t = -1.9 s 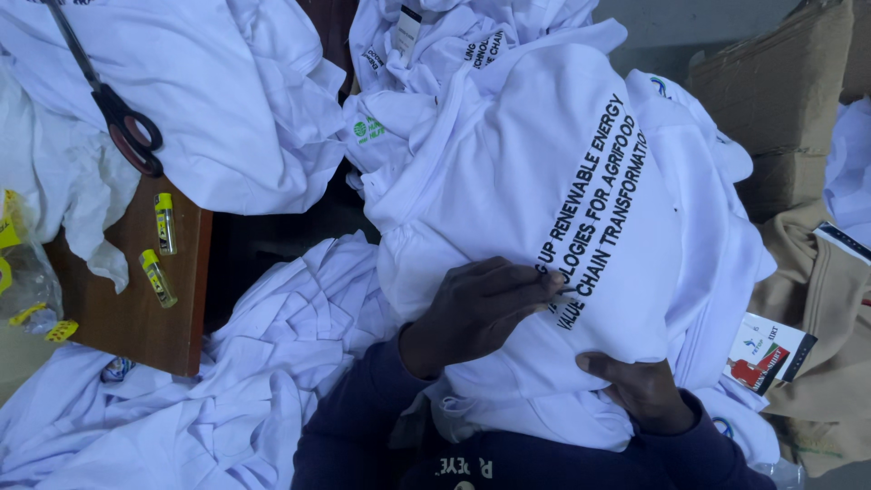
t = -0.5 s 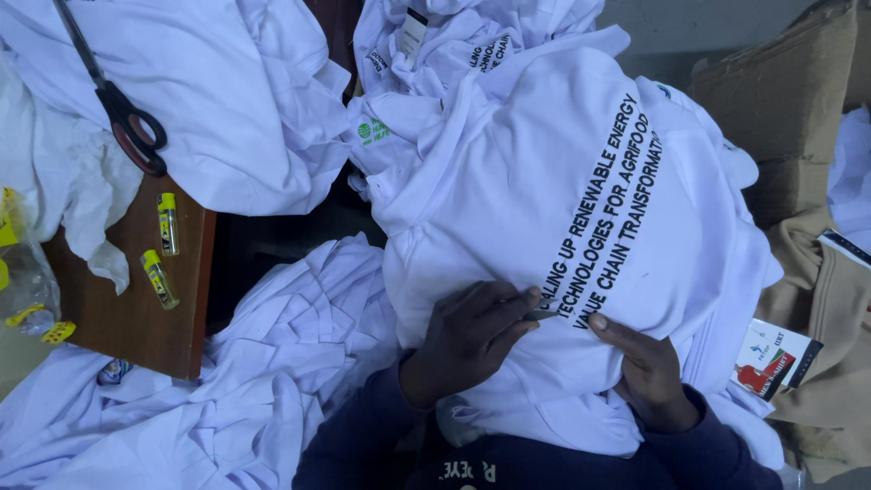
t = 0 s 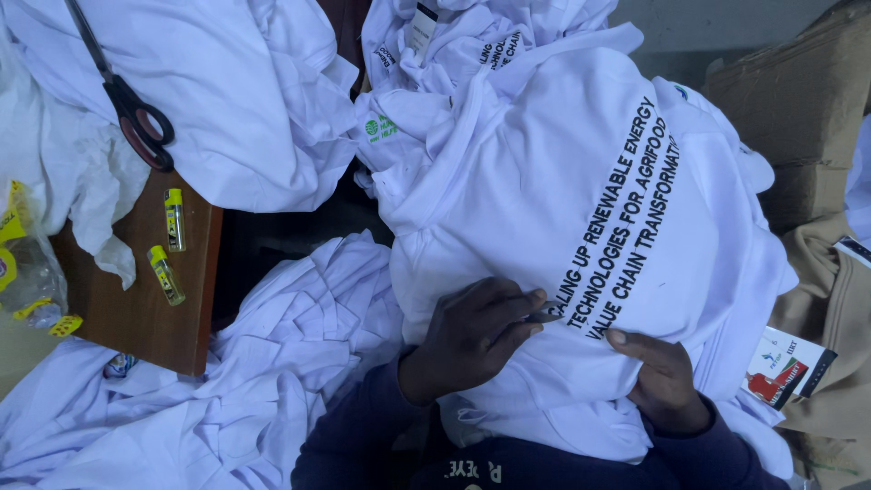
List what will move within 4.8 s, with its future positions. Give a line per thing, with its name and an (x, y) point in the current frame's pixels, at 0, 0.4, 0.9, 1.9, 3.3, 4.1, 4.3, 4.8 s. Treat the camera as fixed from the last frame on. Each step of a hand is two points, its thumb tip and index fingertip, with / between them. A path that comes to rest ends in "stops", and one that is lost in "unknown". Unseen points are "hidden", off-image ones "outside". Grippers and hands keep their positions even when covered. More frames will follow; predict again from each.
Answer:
small metal thread snips: (542, 316) (542, 316) (543, 314) (544, 308) (550, 301) (553, 289) stops
left hand: (539, 322)/(543, 295) (539, 325)/(543, 296) (540, 325)/(545, 297) (535, 310)/(550, 296) (547, 312)/(554, 292) (548, 300)/(553, 275) (553, 304)/(559, 282) (549, 298)/(553, 292)
right hand: (609, 370)/(612, 339) (608, 368)/(612, 338) (611, 365)/(613, 338) (606, 367)/(609, 342) (612, 365)/(606, 352) (600, 365)/(596, 312) (607, 369)/(593, 302) (602, 359)/(583, 295)

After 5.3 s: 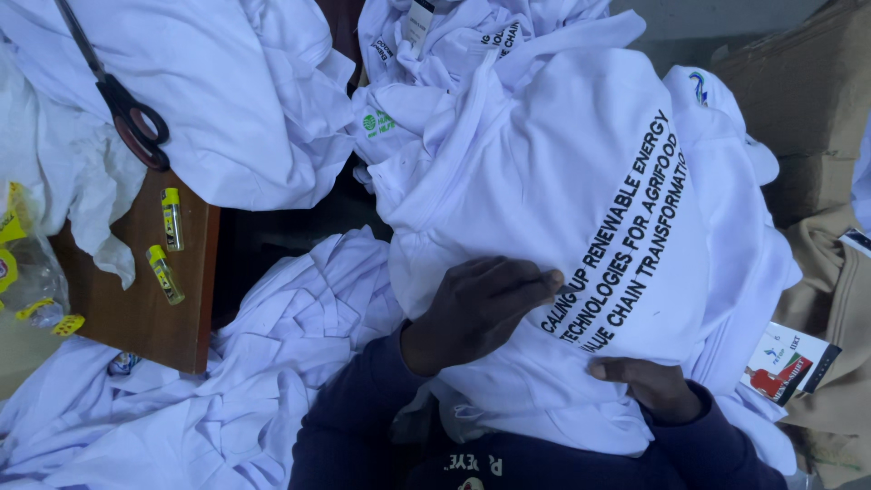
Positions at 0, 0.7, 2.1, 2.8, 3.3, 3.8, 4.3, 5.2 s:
white shirt with black lettering: (574, 241) (579, 240) (565, 245) (596, 232) stops
small metal thread snips: (551, 290) (559, 273) (575, 354) (575, 245) (587, 243) (600, 243) (593, 241) (612, 270)
left hand: (545, 292)/(555, 287) (562, 282)/(575, 256) (567, 353)/(599, 330) (576, 256)/(606, 227) (576, 252)/(600, 223) (591, 256)/(612, 229) (584, 249)/(609, 226) (591, 279)/(614, 254)
right hand: (593, 364)/(577, 304) (595, 371)/(591, 313) (727, 281)/(660, 248) (680, 291)/(655, 231) (679, 276)/(651, 227) (673, 266)/(649, 226) (675, 260)/(651, 226) (666, 243)/(649, 222)

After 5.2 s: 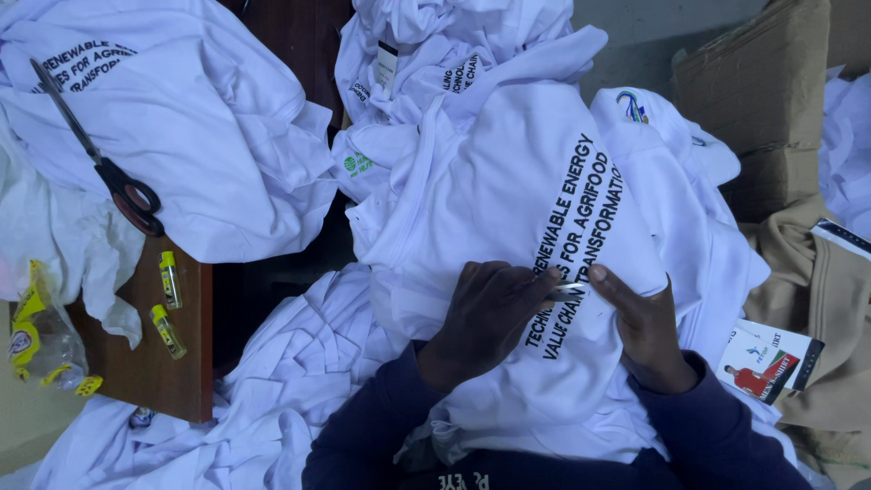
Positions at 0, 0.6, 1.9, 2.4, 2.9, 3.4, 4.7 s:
small metal thread snips: (561, 291) (552, 291) (548, 287) (523, 278) (520, 294) (522, 289) (521, 264)
left hand: (544, 301)/(559, 276) (540, 301)/(552, 270) (544, 293)/(555, 276) (526, 294)/(532, 261) (519, 305)/(527, 274) (516, 299)/(526, 277) (531, 277)/(543, 248)
right hand: (601, 264)/(585, 244) (599, 264)/(585, 243) (602, 278)/(579, 262) (601, 279)/(576, 266) (618, 286)/(594, 267) (627, 301)/(607, 287) (593, 264)/(585, 250)

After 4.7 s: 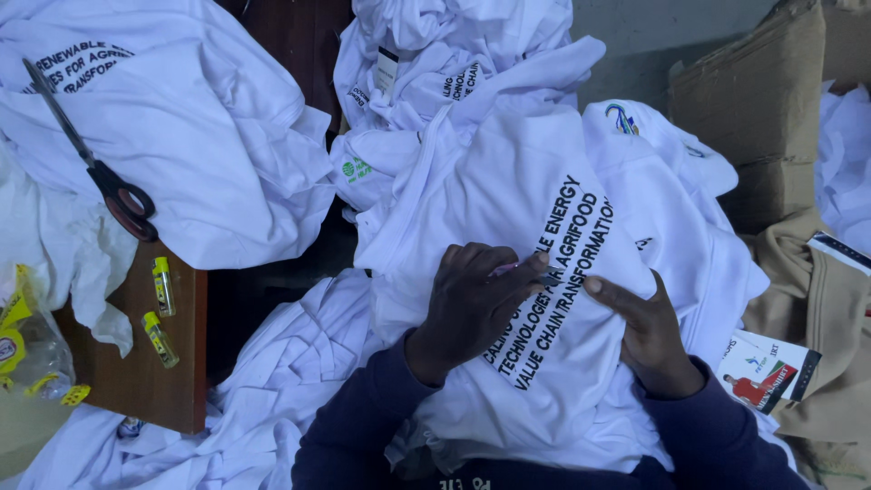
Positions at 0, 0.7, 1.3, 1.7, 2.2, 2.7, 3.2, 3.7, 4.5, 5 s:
small metal thread snips: (528, 275) (531, 277) (533, 272) (539, 269) (545, 269) (545, 266) (545, 263) (544, 264) (526, 251) (528, 256)
left hand: (538, 288)/(550, 259) (533, 283)/(551, 266) (536, 278)/(548, 256) (536, 273)/(547, 250) (539, 279)/(549, 245) (542, 276)/(553, 241) (540, 270)/(555, 244) (540, 270)/(551, 247) (528, 268)/(536, 234) (533, 270)/(545, 240)
right hand: (598, 275)/(590, 262) (600, 288)/(588, 273) (603, 298)/(586, 280) (604, 305)/(585, 287) (597, 320)/(582, 292) (592, 308)/(582, 277) (621, 318)/(615, 290) (623, 326)/(620, 294) (613, 332)/(609, 290) (607, 334)/(602, 288)

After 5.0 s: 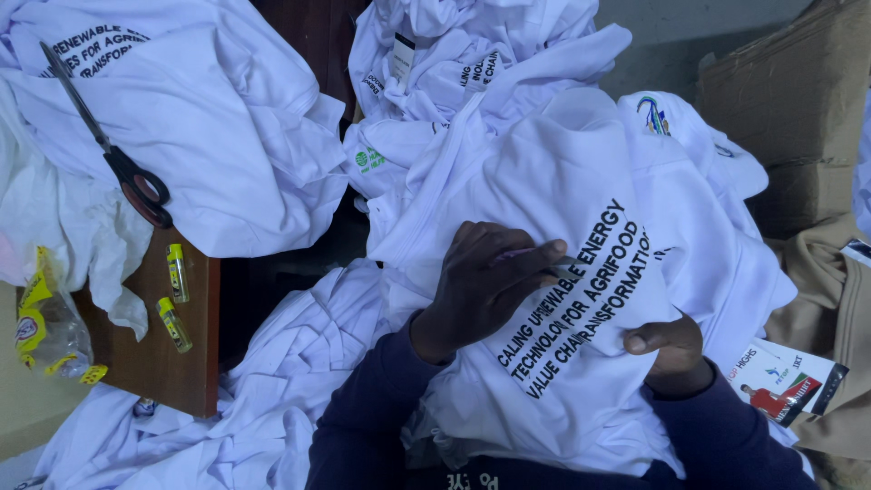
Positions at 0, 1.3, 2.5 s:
small metal thread snips: (544, 263) (552, 265) (570, 371)
left hand: (550, 277)/(563, 247) (550, 273)/(563, 252) (567, 378)/(585, 341)
right hand: (621, 339)/(618, 292) (577, 362)/(564, 284) (615, 340)/(606, 328)

